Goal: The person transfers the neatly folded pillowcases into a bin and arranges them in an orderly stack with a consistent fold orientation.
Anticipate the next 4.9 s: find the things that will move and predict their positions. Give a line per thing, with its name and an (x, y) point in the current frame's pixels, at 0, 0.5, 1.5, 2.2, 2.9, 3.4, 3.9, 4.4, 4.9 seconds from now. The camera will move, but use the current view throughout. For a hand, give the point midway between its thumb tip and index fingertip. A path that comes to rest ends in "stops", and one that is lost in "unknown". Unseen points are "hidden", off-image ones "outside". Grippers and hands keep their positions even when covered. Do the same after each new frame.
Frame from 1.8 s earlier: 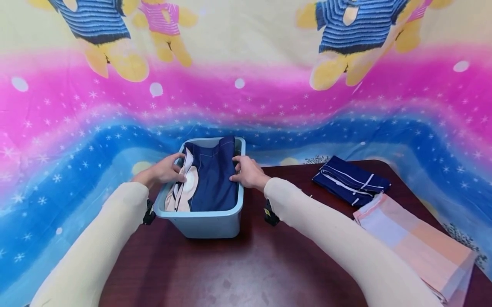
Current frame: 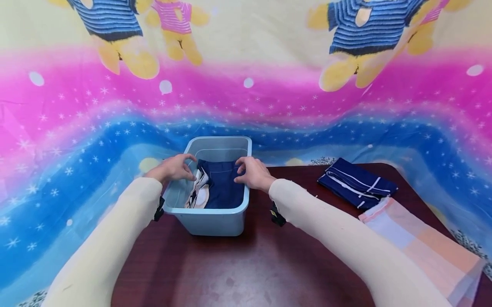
left hand: (198, 170) (198, 170) (196, 163) (211, 161) (240, 163) (266, 168) (286, 181) (298, 197) (297, 206)
right hand: (237, 172) (237, 173) (249, 169) (266, 172) (292, 175) (307, 175) (319, 178) (334, 184) (364, 189)

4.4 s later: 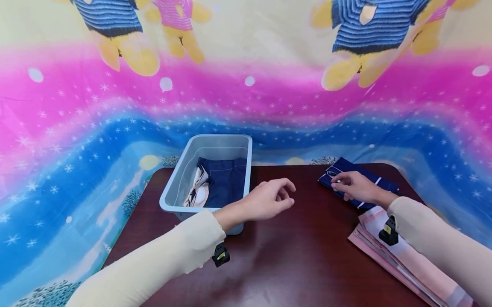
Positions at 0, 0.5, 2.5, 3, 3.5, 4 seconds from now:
pink and peach plaid pillowcase: (406, 256) (406, 256) (409, 251) (406, 249) (398, 246) (377, 236)
left hand: (298, 198) (297, 206) (290, 226) (289, 226) (289, 227) (288, 230)
right hand: (335, 185) (365, 190) (400, 213) (395, 211) (383, 210) (363, 203)

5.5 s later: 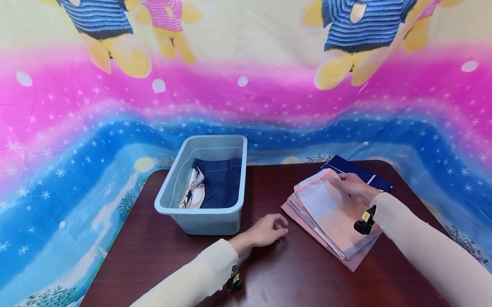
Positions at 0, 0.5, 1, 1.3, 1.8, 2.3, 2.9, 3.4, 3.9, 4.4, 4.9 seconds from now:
pink and peach plaid pillowcase: (336, 213) (335, 215) (334, 216) (332, 215) (308, 211) stops
left hand: (290, 230) (298, 237) (310, 231) (312, 225) (287, 205) (286, 208) (284, 211) (285, 213) (284, 212) (284, 214) (289, 208)
right hand: (333, 180) (340, 188) (342, 192) (340, 195) (325, 198) (329, 198) (329, 201) stops

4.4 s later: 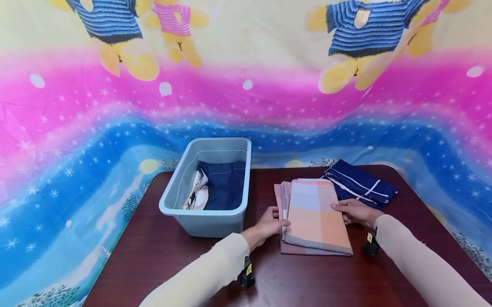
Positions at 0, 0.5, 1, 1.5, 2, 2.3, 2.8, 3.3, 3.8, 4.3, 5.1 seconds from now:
left hand: (288, 217) (293, 212) (293, 214) (291, 208) (290, 208) (291, 207) (290, 208) (291, 208) (290, 208) (291, 208) (291, 201)

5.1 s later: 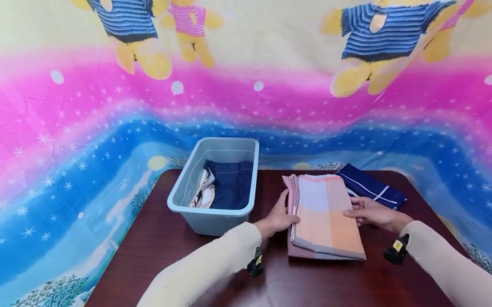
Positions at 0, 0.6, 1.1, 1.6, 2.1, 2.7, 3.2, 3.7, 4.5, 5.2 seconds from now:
pink and peach plaid pillowcase: (323, 215) (324, 207) (319, 195) (300, 188) (278, 178) (247, 171) (226, 163) (219, 164) (218, 171) (219, 174)
left hand: (297, 204) (295, 192) (290, 177) (270, 168) (250, 157) (224, 150) (206, 144) (199, 147) (199, 156) (200, 163)
right hand: (343, 208) (346, 198) (346, 185) (331, 175) (309, 168) (279, 163) (257, 156) (245, 157) (246, 167) (247, 175)

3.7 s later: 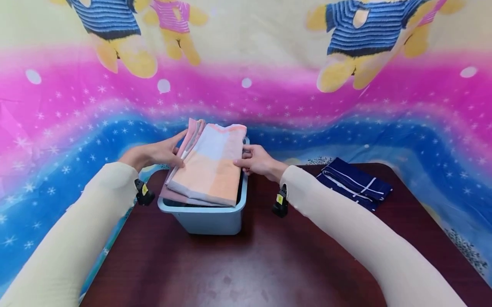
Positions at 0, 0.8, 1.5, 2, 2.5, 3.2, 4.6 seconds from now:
pink and peach plaid pillowcase: (209, 163) (208, 169) (209, 172) (210, 172) (210, 172) (209, 175) (212, 183)
left hand: (188, 146) (188, 155) (189, 163) (190, 164) (190, 166) (190, 167) (193, 170)
right hand: (235, 155) (237, 164) (237, 172) (238, 172) (237, 172) (237, 174) (235, 170)

